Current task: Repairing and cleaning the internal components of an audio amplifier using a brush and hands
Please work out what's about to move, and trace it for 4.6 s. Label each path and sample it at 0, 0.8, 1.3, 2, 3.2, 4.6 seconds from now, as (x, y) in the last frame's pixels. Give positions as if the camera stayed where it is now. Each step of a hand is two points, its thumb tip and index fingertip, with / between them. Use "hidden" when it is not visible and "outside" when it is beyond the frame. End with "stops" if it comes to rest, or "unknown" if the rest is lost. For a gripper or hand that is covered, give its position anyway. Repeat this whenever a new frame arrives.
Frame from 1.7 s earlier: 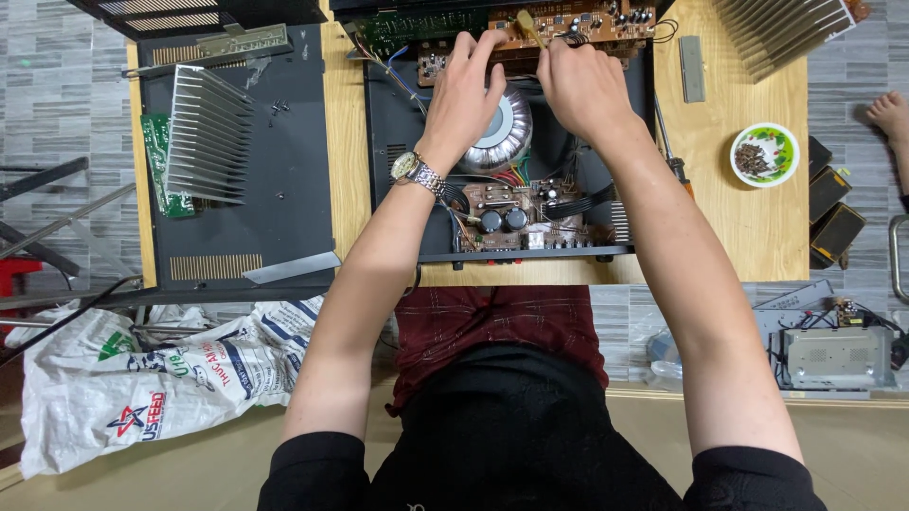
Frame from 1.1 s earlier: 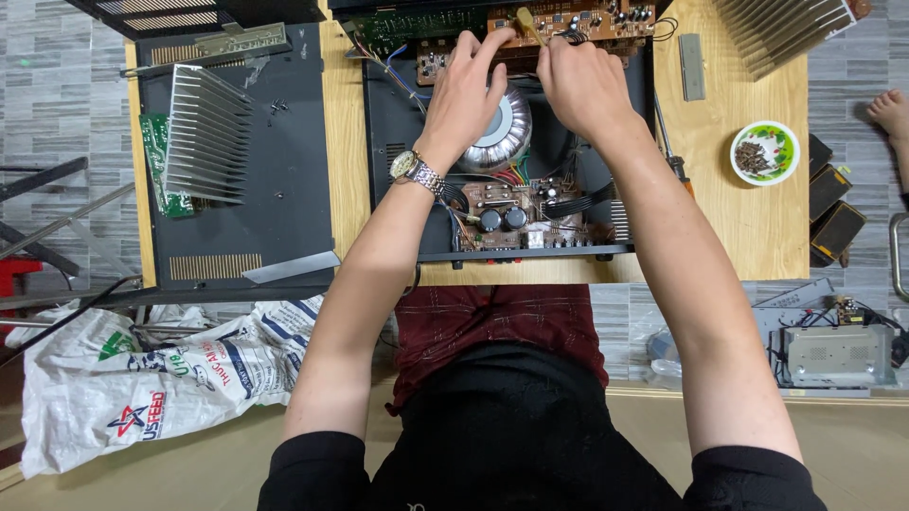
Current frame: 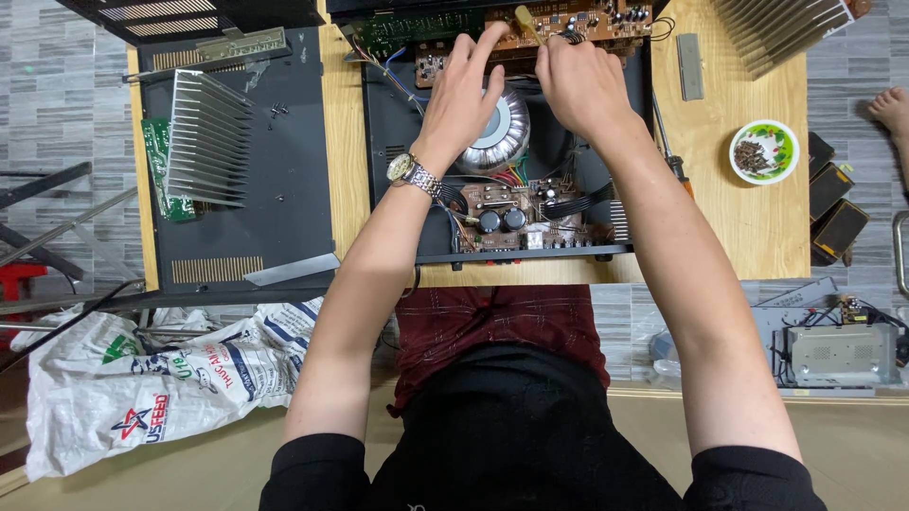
small brush with yellowish bristles: (535, 34) (536, 35) (536, 33) (536, 34) (536, 35) (523, 47)

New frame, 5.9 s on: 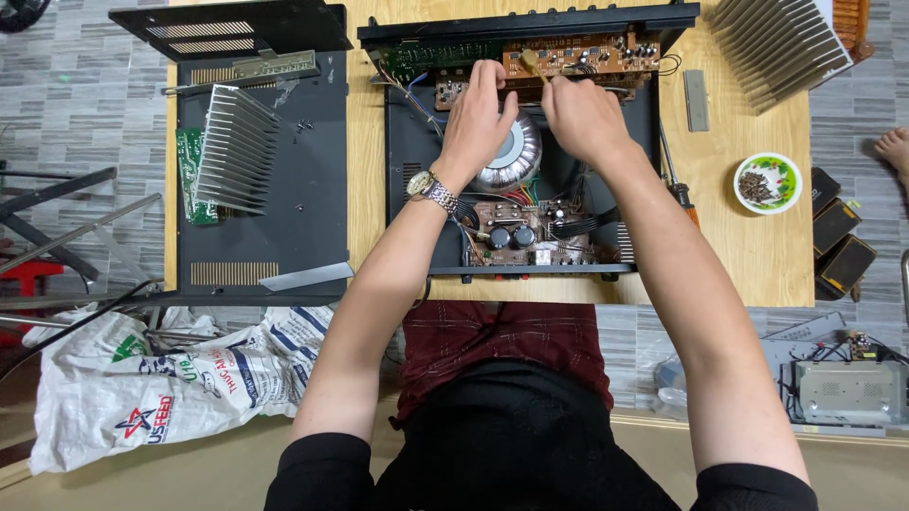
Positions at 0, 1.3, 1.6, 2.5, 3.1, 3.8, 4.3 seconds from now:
small brush with yellowish bristles: (541, 74) (549, 69) (543, 70) (531, 72) (514, 88) (506, 75) (518, 78)
left hand: (513, 93)/(505, 81) (513, 96)/(510, 60) (515, 97)/(528, 62) (519, 100)/(539, 55) (513, 96)/(515, 68) (512, 95)/(506, 44) (512, 94)/(503, 69)
right hand: (544, 86)/(554, 108) (549, 80)/(559, 104) (547, 79)/(551, 92) (527, 90)/(535, 111) (524, 107)/(535, 104) (528, 106)/(520, 71) (540, 107)/(531, 87)

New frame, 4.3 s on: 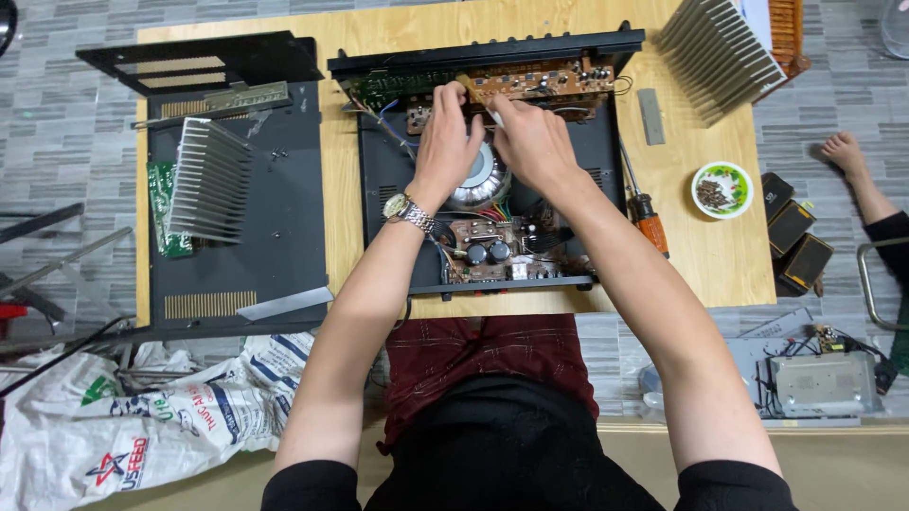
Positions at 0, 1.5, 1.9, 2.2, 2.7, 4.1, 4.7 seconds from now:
small brush with yellowish bristles: (483, 101) (490, 90) (501, 90) (499, 88) (505, 88) (520, 84) (520, 88)
left hand: (478, 116)/(468, 93) (481, 120)/(470, 109) (480, 109)/(476, 111) (487, 113)/(470, 124) (481, 117)/(470, 115) (484, 120)/(476, 106) (483, 116)/(476, 106)
right hand: (505, 127)/(496, 109) (511, 118)/(494, 87) (517, 117)/(501, 90) (520, 121)/(504, 92) (523, 123)/(508, 88) (536, 116)/(523, 82) (539, 123)/(524, 89)

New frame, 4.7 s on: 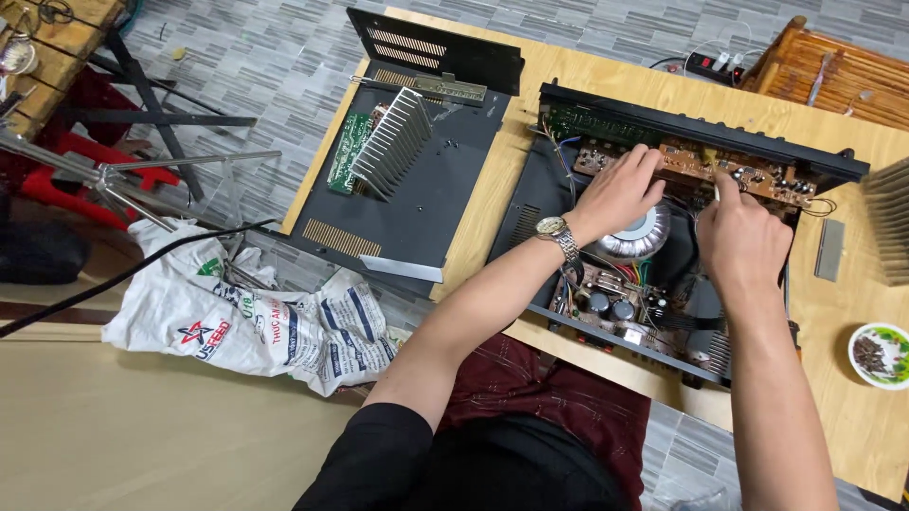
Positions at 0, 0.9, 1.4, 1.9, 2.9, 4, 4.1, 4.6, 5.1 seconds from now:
small brush with yellowish bristles: (714, 172) (685, 169) (682, 169) (679, 172) (681, 171) (667, 172) stops
right hand: (720, 210)/(717, 174) (688, 206)/(686, 176) (678, 214)/(683, 179) (686, 208)/(683, 187) (687, 208)/(687, 186) (676, 212)/(674, 188) (678, 210)/(675, 191) (677, 211)/(672, 191) (681, 211)/(670, 177)

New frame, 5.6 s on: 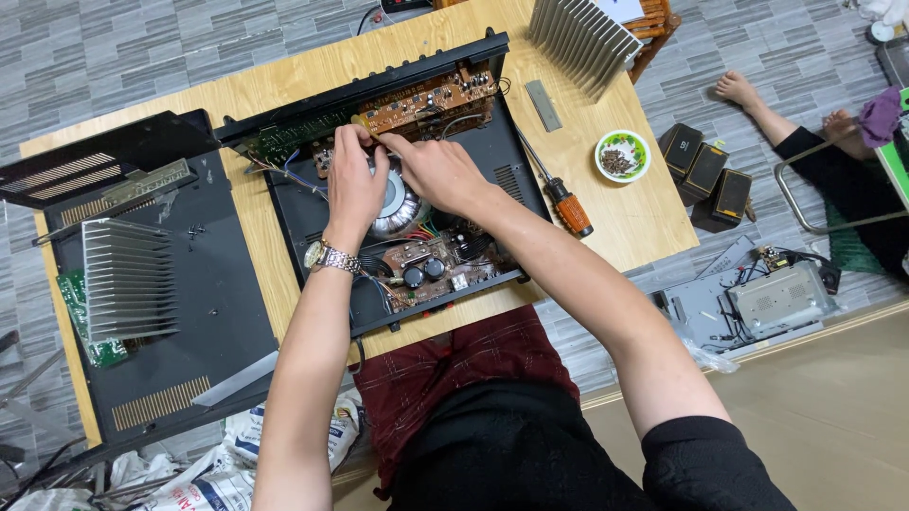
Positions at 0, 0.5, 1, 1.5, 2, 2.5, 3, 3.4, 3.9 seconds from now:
small brush with yellowish bristles: (374, 135) (381, 131) (380, 134) (378, 133) (378, 128) (378, 137) (377, 130) (427, 125) (415, 125)
right hand: (409, 160)/(383, 138) (409, 163)/(395, 137) (408, 168)/(393, 140) (406, 169)/(391, 138) (404, 168)/(389, 133) (404, 175)/(390, 141) (403, 161)/(394, 139) (454, 156)/(440, 128) (443, 157)/(431, 128)

